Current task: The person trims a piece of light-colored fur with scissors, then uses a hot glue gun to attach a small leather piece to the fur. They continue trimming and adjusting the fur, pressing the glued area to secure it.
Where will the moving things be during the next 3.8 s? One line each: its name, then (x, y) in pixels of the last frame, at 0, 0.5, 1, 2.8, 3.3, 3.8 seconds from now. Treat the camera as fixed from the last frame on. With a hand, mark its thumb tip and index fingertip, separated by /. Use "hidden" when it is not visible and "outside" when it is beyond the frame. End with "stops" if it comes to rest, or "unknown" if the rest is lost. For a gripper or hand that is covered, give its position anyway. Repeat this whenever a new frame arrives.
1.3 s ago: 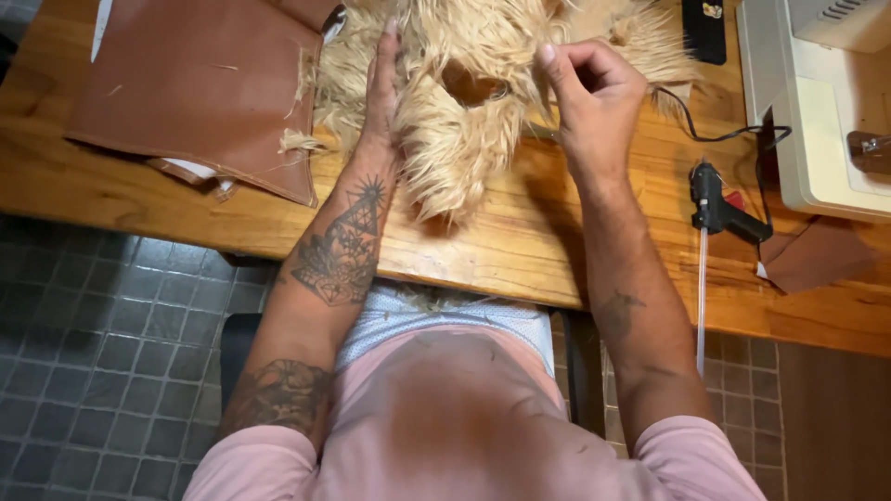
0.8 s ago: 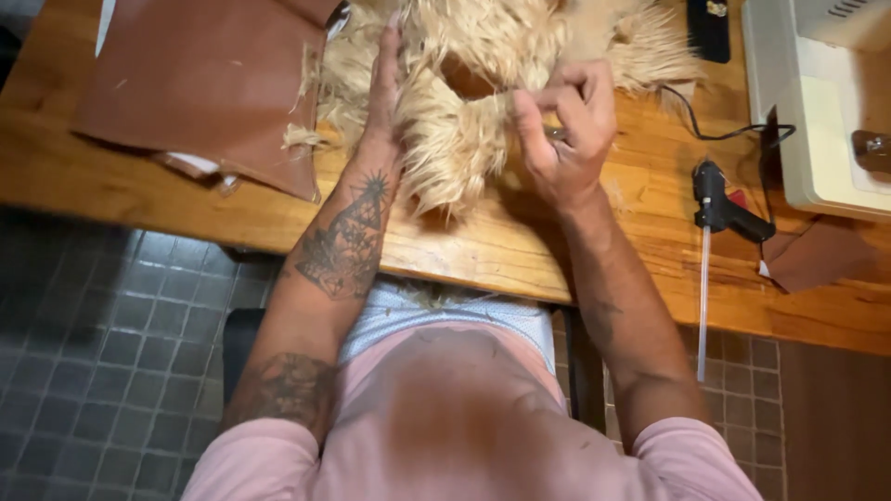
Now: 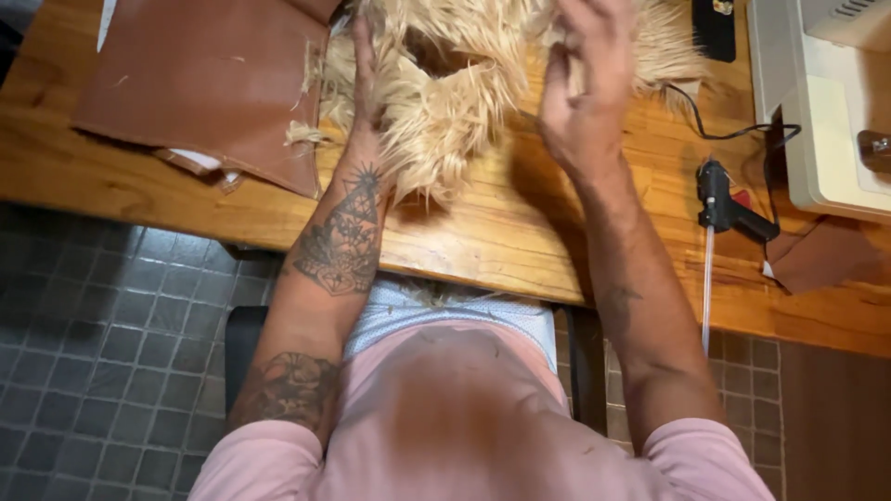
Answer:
shaggy blond fur piece with brown leather patch: (443, 72) (439, 72) (451, 69) (479, 78) (491, 75) (487, 78)
left hand: (366, 45)/(407, 33) (353, 32)/(392, 10) (360, 27)/(374, 5) (409, 35)/(445, 26) (418, 45)/(435, 37) (432, 82)/(429, 64)
right hand: (562, 44)/outside (535, 70)/outside (541, 53)/(497, 53) unknown

